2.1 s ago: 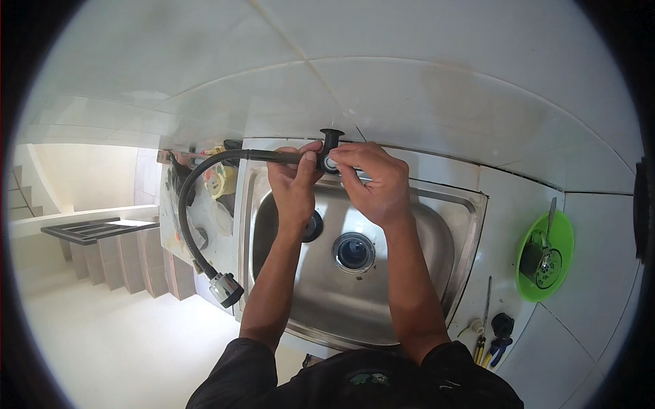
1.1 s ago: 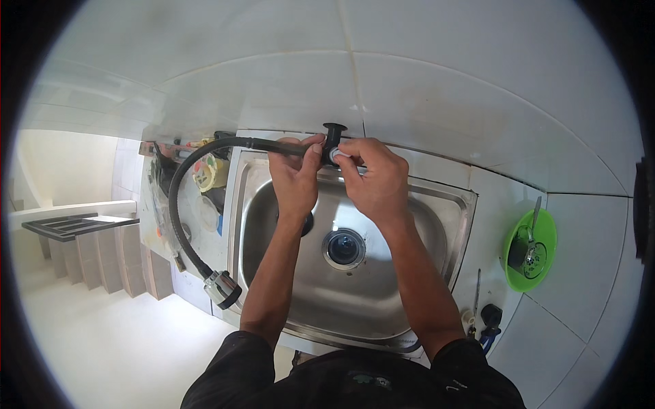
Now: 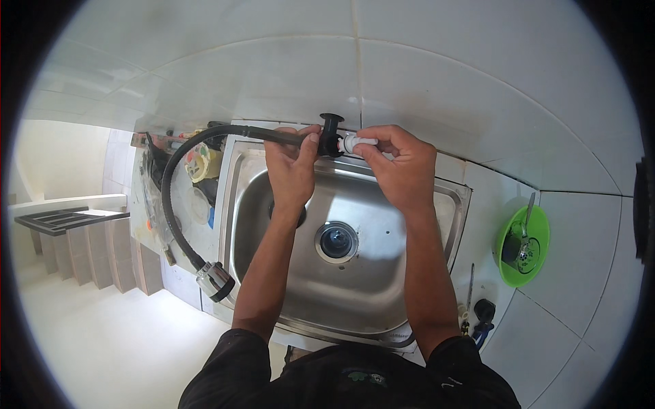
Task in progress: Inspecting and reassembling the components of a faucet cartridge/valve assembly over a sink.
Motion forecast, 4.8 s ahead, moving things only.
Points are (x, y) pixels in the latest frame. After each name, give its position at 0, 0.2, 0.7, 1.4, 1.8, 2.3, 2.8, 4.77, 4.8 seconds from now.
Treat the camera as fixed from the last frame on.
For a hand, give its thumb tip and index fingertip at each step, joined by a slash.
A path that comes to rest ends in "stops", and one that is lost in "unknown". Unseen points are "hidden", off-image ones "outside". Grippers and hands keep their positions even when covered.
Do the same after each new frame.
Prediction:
white plastic faucet cartridge with red seal: (356, 144) (358, 146) (370, 166) (361, 172) (356, 166) (352, 167) stops
left hand: (312, 137)/(297, 132) (311, 137)/(295, 132) (294, 142)/(291, 129) (315, 154)/(312, 128) (320, 156)/(313, 128) (322, 156)/(313, 128) (320, 155)/(310, 128) (324, 163)/(306, 129) (325, 163)/(307, 129)
right hand: (360, 147)/(362, 135) (364, 149)/(367, 137) (379, 169)/(382, 159) (368, 178)/(383, 162) (361, 171)/(375, 156) (358, 174)/(374, 157) (357, 174)/(373, 155) stops

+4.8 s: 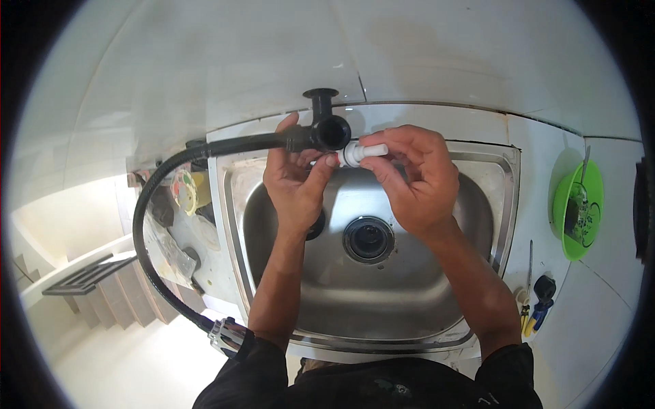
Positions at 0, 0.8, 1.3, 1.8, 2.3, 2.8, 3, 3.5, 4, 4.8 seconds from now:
white plastic faucet cartridge with red seal: (359, 153) (355, 158) (364, 156) (383, 139) (387, 138) (387, 138) (389, 139) (367, 162) (361, 165) (358, 168)
left hand: (329, 156)/(294, 117) (334, 157)/(295, 119) (329, 158)/(289, 120) (328, 160)/(287, 121) (328, 161)/(288, 122) (330, 160)/(291, 121) (331, 160)/(292, 121) (343, 171)/(293, 121) (345, 171)/(292, 122) (363, 199)/(318, 169)
right hand: (369, 161)/(386, 135) (366, 166)/(383, 141) (375, 165)/(389, 138) (395, 145)/(415, 118) (401, 143)/(418, 116) (402, 141)/(418, 118) (406, 140)/(418, 116) (383, 156)/(389, 131) (373, 165)/(377, 143) (381, 164)/(377, 151)

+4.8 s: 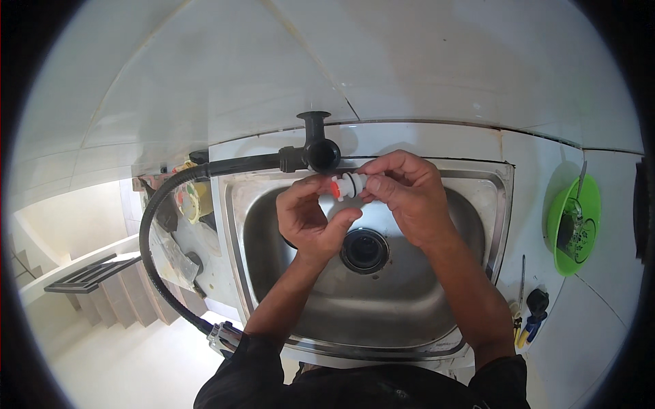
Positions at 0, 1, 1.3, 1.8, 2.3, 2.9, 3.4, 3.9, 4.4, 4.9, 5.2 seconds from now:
white plastic faucet cartridge with red seal: (350, 186) (339, 191) (339, 190) (335, 192) (350, 189) stops
left hand: (355, 215)/(312, 186) (339, 204)/(313, 181) (342, 205)/(321, 184) (336, 207)/(308, 190) (329, 203)/(320, 189) (334, 203)/(327, 189) stops
right hand: (372, 182)/(369, 169) (353, 202)/(351, 193) (356, 202)/(353, 189) (350, 202)/(350, 188) (360, 196)/(358, 183) (367, 196)/(360, 179) (368, 195)/(363, 177) (371, 192)/(360, 179) (370, 189)/(360, 182) stops

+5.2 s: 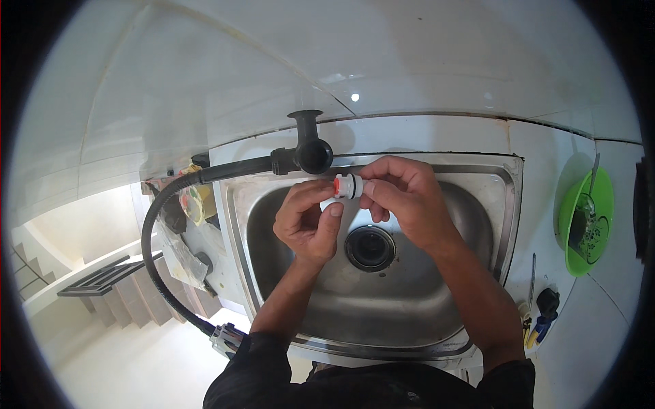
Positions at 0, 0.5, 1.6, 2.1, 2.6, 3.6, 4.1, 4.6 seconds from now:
white plastic faucet cartridge with red seal: (350, 186) (352, 191) (356, 184) (359, 179) stops
left hand: (335, 204)/(327, 188) (340, 205)/(329, 186) (342, 198)/(336, 184) (343, 199)/(336, 180) (344, 199)/(335, 179) (334, 197)/(329, 186) (302, 182)/(266, 165) (316, 175)/(309, 169)
right hand: (369, 185)/(358, 183) (371, 187)/(359, 181) (371, 185)/(362, 178) (369, 183)/(364, 171) stops

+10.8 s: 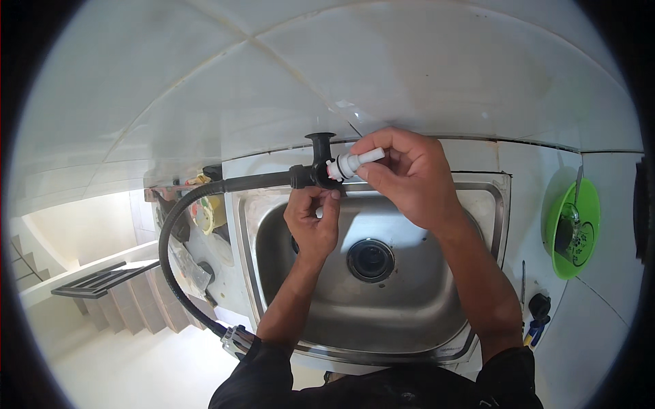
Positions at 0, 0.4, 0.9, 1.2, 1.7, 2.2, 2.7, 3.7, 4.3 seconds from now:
white plastic faucet cartridge with red seal: (351, 164) (351, 167) (356, 164) (350, 168) (346, 171) (343, 169) (338, 171) (351, 165) (340, 171)

